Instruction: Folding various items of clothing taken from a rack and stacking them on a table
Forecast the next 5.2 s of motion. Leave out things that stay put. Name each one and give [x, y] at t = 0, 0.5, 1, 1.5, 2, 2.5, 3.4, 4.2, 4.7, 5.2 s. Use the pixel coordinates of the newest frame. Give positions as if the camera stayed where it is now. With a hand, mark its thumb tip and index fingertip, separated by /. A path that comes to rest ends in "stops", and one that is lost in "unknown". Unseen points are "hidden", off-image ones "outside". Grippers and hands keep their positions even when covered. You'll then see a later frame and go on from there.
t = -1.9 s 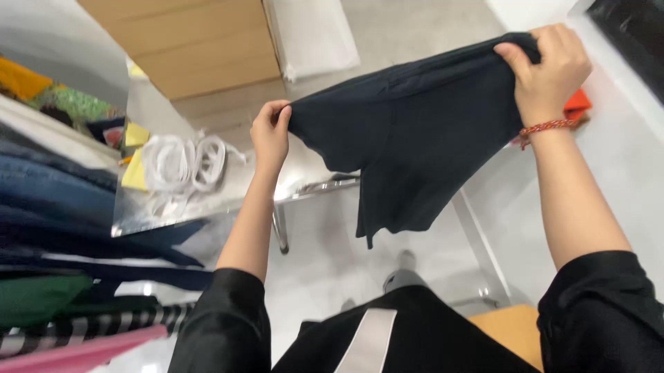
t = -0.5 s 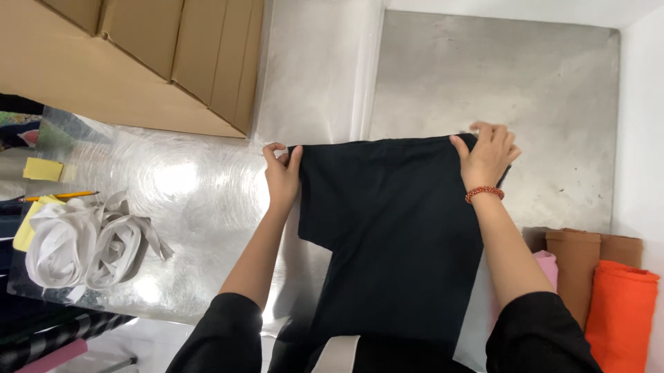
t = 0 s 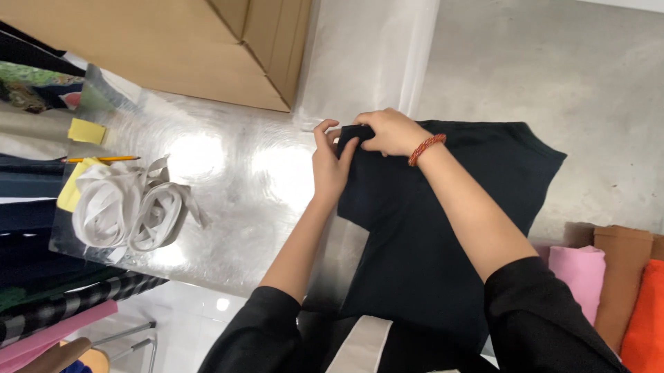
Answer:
black T-shirt: [431, 223] [431, 227] [445, 240] [459, 246] [455, 236] [452, 233] [456, 226] [457, 227] [453, 243] [448, 240]
left hand: [355, 141]/[336, 125] [363, 191]/[354, 182] [381, 229]/[382, 212] [407, 260]/[400, 251] [380, 239]/[392, 216] [372, 235]/[375, 230] [470, 129]/[456, 110] [452, 138]/[468, 125] [443, 174]/[451, 170] [446, 165]/[445, 143]
right hand: [363, 145]/[355, 132] [383, 134]/[378, 125] [468, 185]/[469, 174] [518, 225]/[507, 220] [471, 147]/[477, 141] [456, 137]/[467, 149] [568, 163]/[573, 160] [575, 175]/[579, 168] [538, 206]/[541, 202] [541, 192]/[559, 178]

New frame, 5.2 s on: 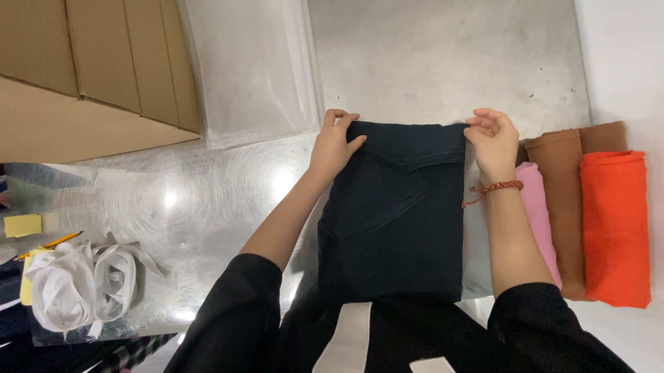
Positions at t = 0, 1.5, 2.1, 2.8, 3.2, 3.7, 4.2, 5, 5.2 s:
black T-shirt: [394, 207] [394, 227] [387, 249] [384, 249] [375, 268] [385, 273] [370, 246] stops
left hand: [363, 138]/[355, 118] [349, 176]/[349, 146] [340, 228]/[343, 221] [332, 216]/[331, 182] [331, 247]/[339, 235] [328, 243]/[328, 230] [332, 208]/[330, 196] [324, 224]/[322, 200] [330, 225]/[326, 190]
right hand: [465, 131]/[476, 112] [450, 177]/[451, 158] [458, 203]/[452, 199] [392, 214]/[396, 194] [384, 251]/[393, 229] [382, 244]/[387, 222] [375, 201]/[373, 189] [379, 203]/[380, 183] [381, 204]/[376, 188]

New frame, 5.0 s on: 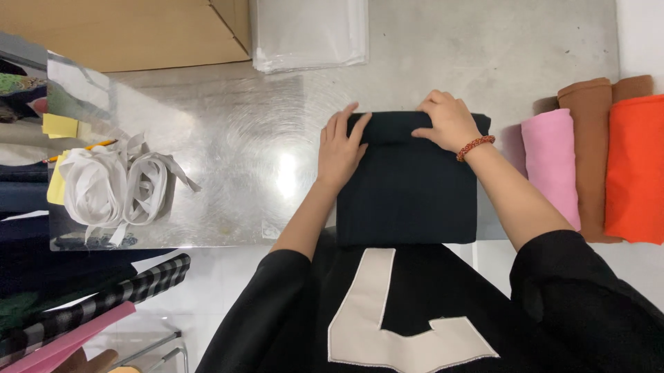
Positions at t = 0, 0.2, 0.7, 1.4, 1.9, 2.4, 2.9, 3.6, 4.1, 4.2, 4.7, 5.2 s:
black T-shirt: [407, 171] [407, 170] [407, 180] [401, 176] [402, 188] [404, 204] [407, 212] [409, 188] [401, 178] [403, 180] [409, 198] [465, 175]
left hand: [363, 144]/[369, 113] [369, 145]/[372, 105] [356, 162]/[375, 146] [363, 158]/[377, 134] [358, 175]/[373, 165] [384, 188]/[381, 162] [373, 205]/[372, 178] [373, 188]/[381, 164] [373, 161]/[376, 148] [383, 154]/[381, 139] [377, 206]/[383, 188] [396, 174]/[403, 151]
right hand: [416, 135]/[419, 116] [417, 136]/[417, 115] [417, 153]/[419, 130] [412, 154]/[421, 135] [425, 172]/[434, 144] [432, 185]/[437, 177] [431, 206]/[438, 178] [426, 189]/[447, 173] [416, 168]/[411, 142] [418, 176]/[412, 147] [412, 202]/[409, 167] [461, 193]/[464, 167]

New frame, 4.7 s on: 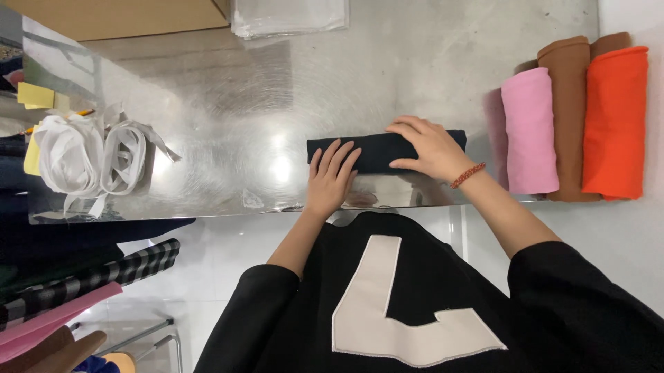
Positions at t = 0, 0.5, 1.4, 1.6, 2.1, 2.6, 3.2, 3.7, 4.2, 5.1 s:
black T-shirt: [384, 152] [433, 130] [511, 127] stops
dark green T-shirt: [52, 275] [52, 275] [52, 275] [52, 275] [52, 275] [52, 275] [52, 275] outside outside outside
left hand: [355, 168]/[360, 148] [374, 137]/[381, 112] [279, 199]/[279, 187] [216, 264]/[210, 255] outside outside outside outside outside outside
right hand: [390, 163]/[386, 127] [440, 154]/[441, 126] [295, 191]/[286, 173] [221, 237]/[215, 232] outside outside outside outside outside outside

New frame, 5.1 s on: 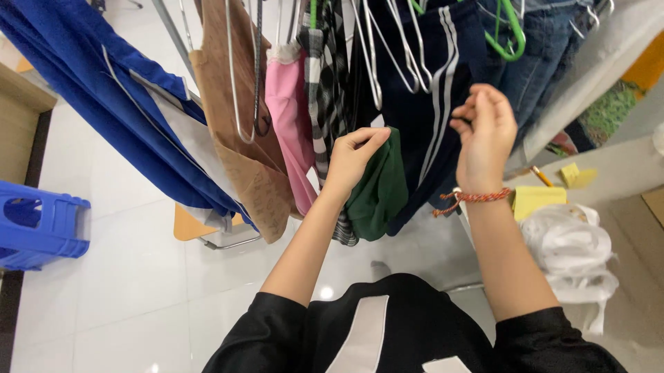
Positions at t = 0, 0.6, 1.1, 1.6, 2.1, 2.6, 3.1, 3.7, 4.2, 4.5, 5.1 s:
dark green T-shirt: [379, 186] [451, 347] outside outside outside outside outside outside outside outside outside
left hand: [389, 132]/[390, 131] [458, 350]/[503, 338] outside outside outside outside outside outside outside outside outside
right hand: [482, 94]/[474, 90] [511, 353]/[485, 363] outside outside outside outside outside outside outside outside outside

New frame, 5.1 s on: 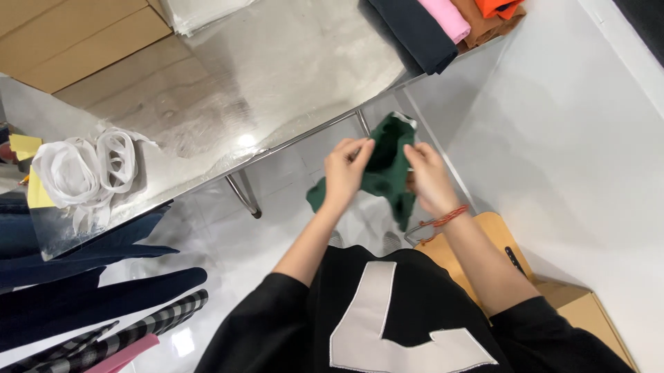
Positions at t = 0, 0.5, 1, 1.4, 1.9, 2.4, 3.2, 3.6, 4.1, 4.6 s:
dark green T-shirt: [384, 166] [385, 174] [395, 156] [418, 146] [447, 147] [461, 140] [511, 168] [551, 193] [523, 163] [548, 120]
left hand: [371, 144]/[372, 141] [385, 146]/[389, 140] [396, 133]/[412, 110] [385, 120]/[397, 118] [422, 167]/[404, 164] [390, 192]/[380, 195] [427, 197]/[431, 195] [440, 189]/[440, 193] [406, 123]/[408, 124] [426, 109]/[433, 103]
right hand: [407, 146]/[403, 150] [394, 149]/[390, 148] [411, 108]/[410, 94] [431, 95]/[445, 90] [456, 97]/[468, 91] [509, 77]/[524, 79] [585, 130]/[595, 129] outside [660, 145]/[656, 149] outside

